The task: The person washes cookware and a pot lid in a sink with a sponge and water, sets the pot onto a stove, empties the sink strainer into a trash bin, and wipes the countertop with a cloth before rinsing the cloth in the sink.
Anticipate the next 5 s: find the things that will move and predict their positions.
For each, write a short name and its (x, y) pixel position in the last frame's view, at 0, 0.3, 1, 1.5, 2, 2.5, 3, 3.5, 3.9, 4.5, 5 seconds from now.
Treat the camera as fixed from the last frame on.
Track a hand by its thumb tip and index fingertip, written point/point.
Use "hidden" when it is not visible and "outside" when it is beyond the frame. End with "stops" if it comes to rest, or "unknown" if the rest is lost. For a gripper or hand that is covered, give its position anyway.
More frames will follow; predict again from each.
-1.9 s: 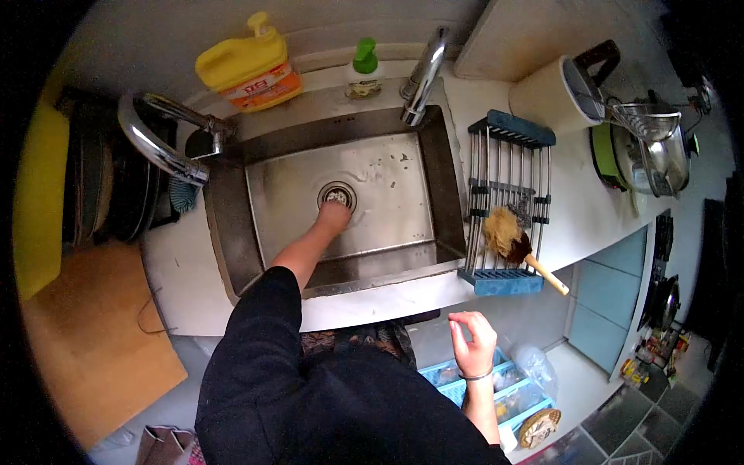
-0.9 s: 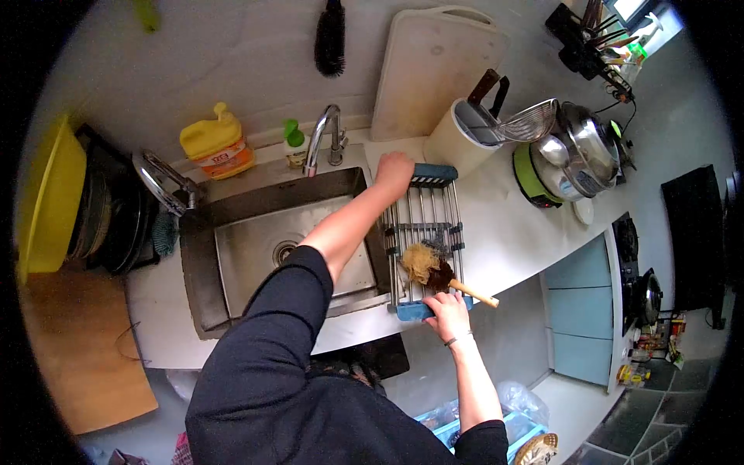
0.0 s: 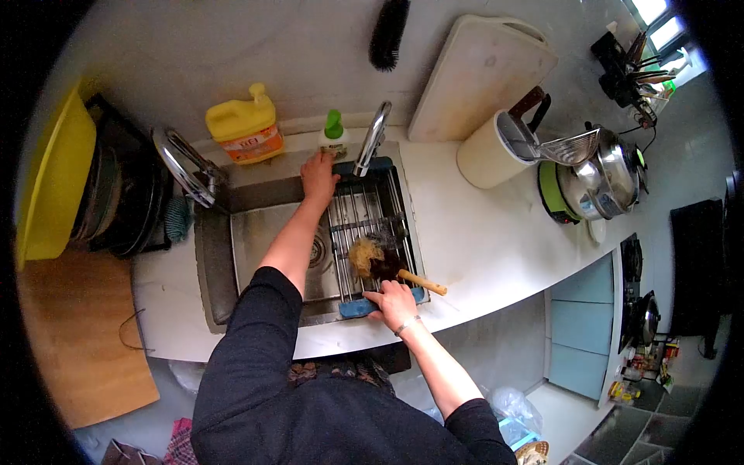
blue striped cloth: (177, 217) (177, 217) (177, 217) (177, 217) (187, 215) (415, 295) (436, 248) (561, 266) (457, 225) (429, 185) (445, 289)
left hand: (337, 176)/(333, 160) (335, 178)/(326, 164) (298, 224)/(294, 227) (227, 277)/(220, 267) (194, 232)/(184, 217) (399, 330)/(405, 304) (435, 308)/(440, 303) (451, 304)/(453, 295) (457, 298)/(455, 290) (448, 300)/(450, 289) (441, 288)/(444, 281)
right hand: (374, 315)/(368, 294) (367, 314)/(365, 294) (369, 308)/(370, 291) (350, 342)/(348, 331) (326, 335)/(323, 323) (431, 297)/(429, 286) (448, 262)/(454, 252) (565, 261)/(572, 260) (472, 246)/(471, 238) (442, 202)/(437, 190) (443, 312)/(441, 293)

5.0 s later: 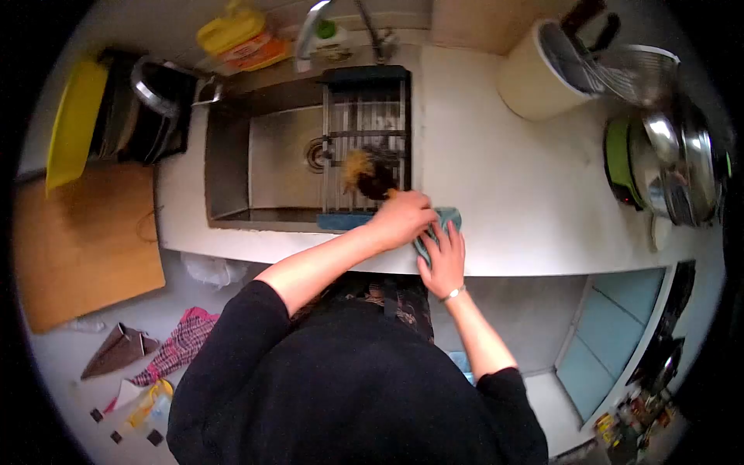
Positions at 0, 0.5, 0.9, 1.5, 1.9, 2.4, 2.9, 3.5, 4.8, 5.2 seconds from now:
blue striped cloth: (439, 229) (315, 239) (210, 230) (253, 126) (201, 235) (224, 179) (221, 150) (243, 181) (287, 117) (281, 123)
left hand: (424, 227)/(430, 219) (298, 261)/(300, 247) (161, 253)/(158, 246) (156, 266)/(154, 262) (149, 259)/(147, 255) (155, 261)/(154, 257) (162, 261)/(161, 258) (180, 187)/(178, 176) (243, 128)/(253, 115) (232, 135)/(238, 118)
right hand: (423, 256)/(427, 233) (284, 266)/(282, 248) (185, 254)/(184, 251) (212, 150)/(210, 141) (178, 252)/(174, 247) (180, 210)/(174, 204) (177, 179)/(171, 171) (216, 187)/(210, 183) (257, 106)/(265, 101) (262, 115)/(262, 109)

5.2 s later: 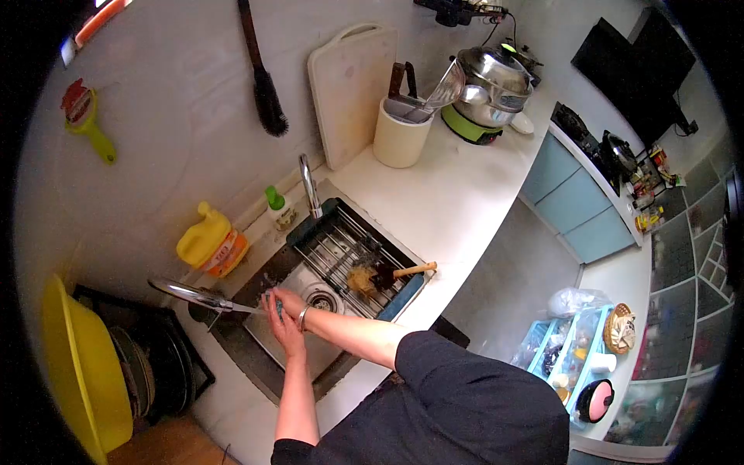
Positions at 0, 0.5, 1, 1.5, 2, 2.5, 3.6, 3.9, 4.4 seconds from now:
blue striped cloth: (276, 302) (276, 312) (277, 325) (268, 316) (265, 319) (279, 322) (288, 321) (288, 315) (292, 321)
left hand: (277, 308)/(270, 294) (259, 303)/(269, 304) (253, 314)/(263, 309) (252, 311)/(256, 309) (244, 324)/(227, 311) (275, 330)/(267, 314) (280, 325)/(279, 310) (287, 325)/(267, 315) (281, 342)/(273, 321)
right hand: (275, 289)/(268, 289) (280, 308)/(282, 307) (270, 313)/(275, 298) (260, 324)/(260, 306) (262, 318)/(260, 305) (285, 334)/(275, 292) (298, 336)/(301, 328) (286, 317)/(284, 321) (286, 330)/(287, 328)

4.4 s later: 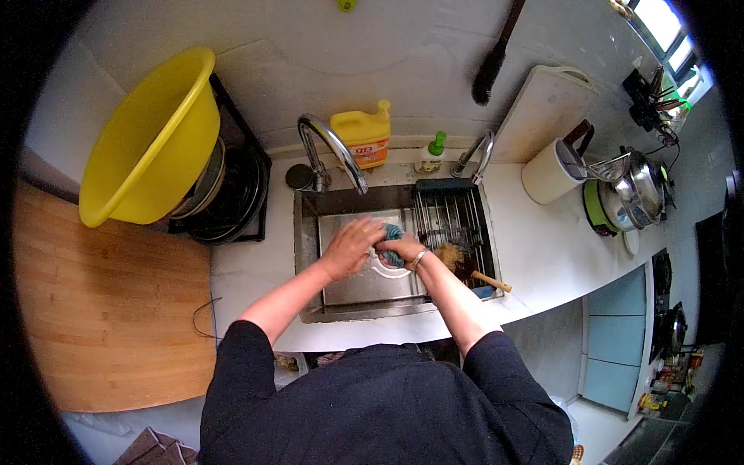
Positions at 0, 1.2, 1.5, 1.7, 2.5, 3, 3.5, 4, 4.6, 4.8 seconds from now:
blue striped cloth: (391, 242) (393, 234) (389, 251) (387, 251) (378, 248) (361, 273) (365, 271) (368, 269) (376, 264) (407, 259)
left hand: (369, 252)/(381, 230) (371, 245)/(382, 229) (381, 261)/(402, 253) (382, 254)/(387, 247) (369, 261)/(384, 233) (375, 235)/(391, 235) (379, 226)/(385, 231) (362, 236)/(366, 237) (362, 265)/(366, 260) (350, 278)/(348, 269)
right hand: (377, 245)/(377, 244) (381, 246)/(383, 247) (370, 277)/(381, 274) (369, 268)/(377, 266) (369, 264)/(375, 262) (357, 283)/(360, 283) (358, 265)/(358, 263) (355, 272)/(364, 266) (397, 249)/(395, 250) (425, 220)/(420, 227)

